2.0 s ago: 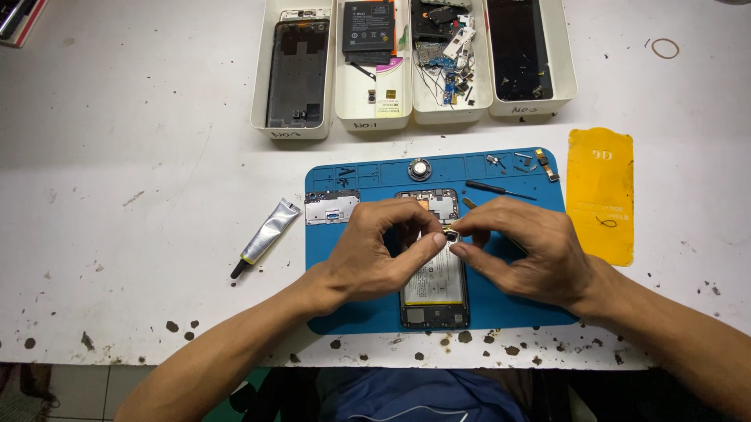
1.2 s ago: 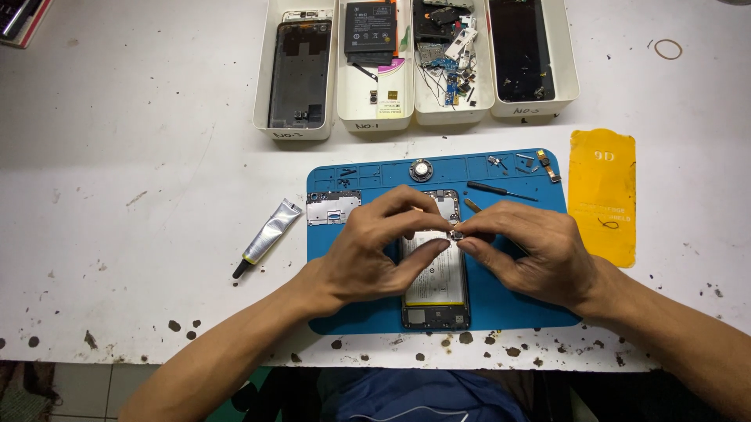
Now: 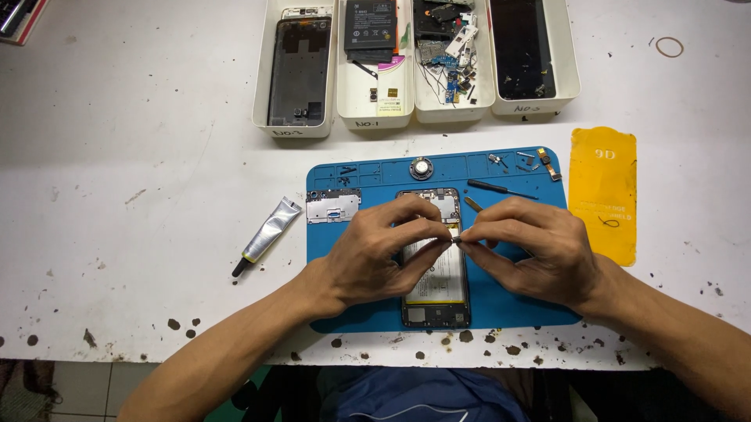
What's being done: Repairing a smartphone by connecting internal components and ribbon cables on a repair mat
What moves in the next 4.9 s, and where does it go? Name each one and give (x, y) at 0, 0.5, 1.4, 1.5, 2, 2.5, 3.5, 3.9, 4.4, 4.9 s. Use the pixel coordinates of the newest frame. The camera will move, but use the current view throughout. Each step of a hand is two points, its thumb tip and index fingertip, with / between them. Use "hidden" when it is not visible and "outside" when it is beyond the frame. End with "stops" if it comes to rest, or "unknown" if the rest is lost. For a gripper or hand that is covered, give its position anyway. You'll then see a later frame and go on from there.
left hand: (445, 239)/(456, 241) (438, 236)/(452, 242) (430, 233)/(447, 240) (433, 229)/(451, 231) (441, 235)/(449, 217) (443, 235)/(446, 216) (445, 233)/(443, 205) (444, 237)/(446, 203) (447, 237)/(447, 206) (449, 242)/(447, 210)

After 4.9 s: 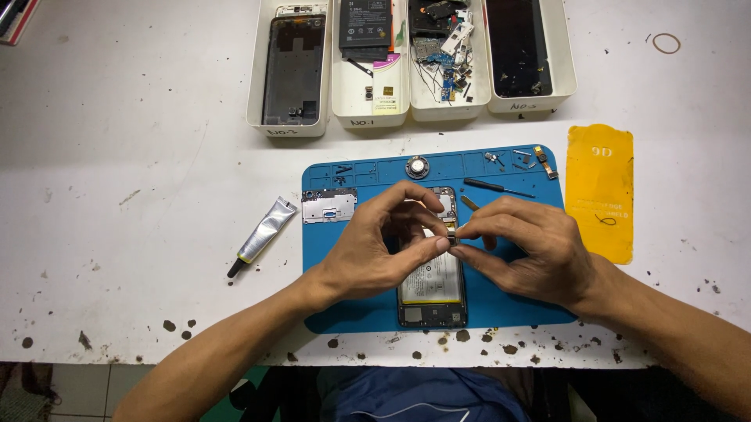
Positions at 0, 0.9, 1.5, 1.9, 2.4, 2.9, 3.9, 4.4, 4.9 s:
left hand: (446, 242)/(443, 210) (444, 247)/(444, 210) (436, 245)/(443, 206) (444, 248)/(453, 221) (442, 254)/(451, 238) (444, 254)/(460, 245) (443, 240)/(455, 232) (443, 240)/(447, 238) (446, 238)/(453, 210)
right hand: (452, 244)/(455, 233) (455, 249)/(451, 244) (455, 253)/(448, 242) (459, 244)/(456, 238) (456, 248)/(448, 250) (459, 249)/(459, 255) (462, 239)/(459, 247) stops

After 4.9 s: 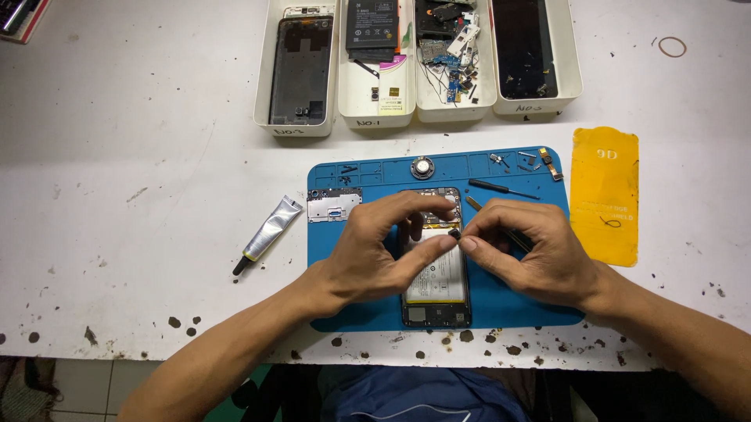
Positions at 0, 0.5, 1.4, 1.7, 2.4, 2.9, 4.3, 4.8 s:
small square phone camera module: (454, 234) (455, 236) (311, 165) (314, 178) (314, 175) (317, 173) hidden (317, 173)
left hand: (451, 238)/(458, 210) (435, 215)/(443, 204) (311, 170)/(316, 159) (313, 179)/(323, 165) (309, 178)/(321, 165) (296, 151)/(294, 138) (328, 173)/(331, 164) (285, 167)/(312, 159)
right hand: (465, 239)/(463, 244) (466, 240)/(463, 247) (463, 247)/(461, 242) (464, 247)/(460, 244) (480, 228)/(480, 222) (506, 245)/(509, 223) (513, 203)/(505, 181) (510, 203)/(506, 186)

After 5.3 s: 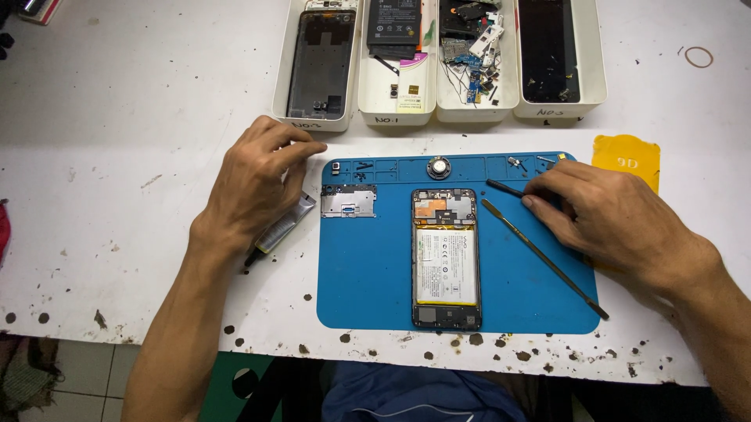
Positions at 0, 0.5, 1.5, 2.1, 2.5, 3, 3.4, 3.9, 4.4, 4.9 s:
left hand: (305, 157)/(322, 145) (302, 177)/(333, 162) (312, 175)/(336, 166) (311, 177)/(333, 166) (315, 177)/(335, 168) (313, 173)/(332, 164) (286, 131)/(284, 133) (275, 126)/(284, 106) (283, 120)/(288, 116) (287, 126)/(280, 104)

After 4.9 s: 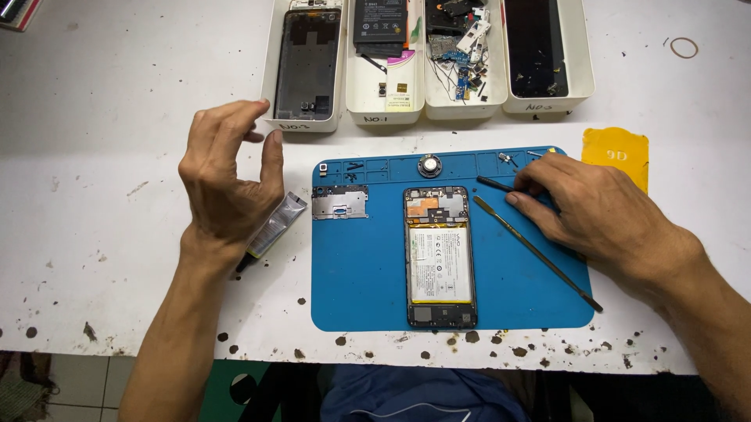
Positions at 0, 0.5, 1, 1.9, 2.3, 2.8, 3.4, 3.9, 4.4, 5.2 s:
small black precision screwdriver: (510, 189) (508, 187) (516, 180) (510, 177) (482, 178) (465, 168) (451, 168) (449, 166) (468, 166) (449, 167)
left hand: (273, 128)/(265, 106) (291, 138)/(279, 121) (291, 150)/(297, 143) (390, 194)/(430, 173) (382, 181)/(424, 183) (379, 180)/(426, 182) (373, 182)/(424, 181) (369, 182)/(426, 181) stops
right hand: (513, 206)/(519, 186) (506, 200)/(507, 177) (516, 189)/(515, 171) (516, 183)/(509, 168) (498, 178)/(481, 164) (477, 173)/(467, 162) (461, 170)/(453, 164) (455, 168)/(447, 163) (474, 165)/(469, 160) (452, 167)/(450, 163)

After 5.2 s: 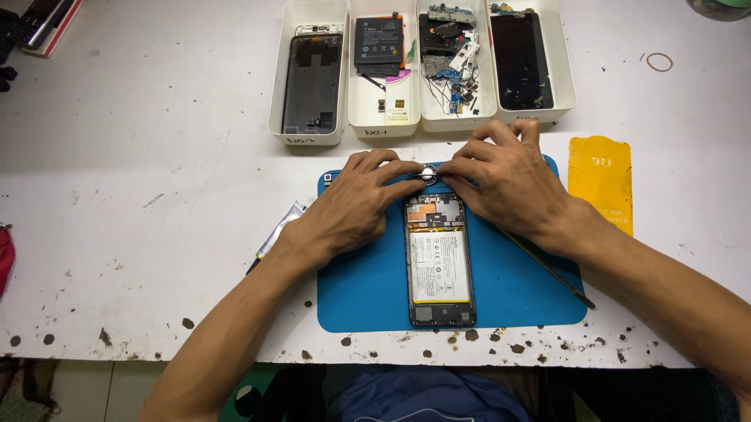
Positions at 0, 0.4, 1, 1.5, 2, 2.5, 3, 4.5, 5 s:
small black precision screwdriver: (445, 175) (466, 174) (463, 170) (461, 166) (440, 175) (464, 174) (456, 172) (441, 173) (462, 170)
right hand: (447, 175)/(445, 171) (474, 176)/(470, 171) (469, 167)/(467, 166) (470, 162)/(463, 164) (444, 172)/(444, 172) (465, 171)/(467, 170) (460, 170)/(461, 168) (444, 171)/(447, 171) (470, 170)/(469, 169)

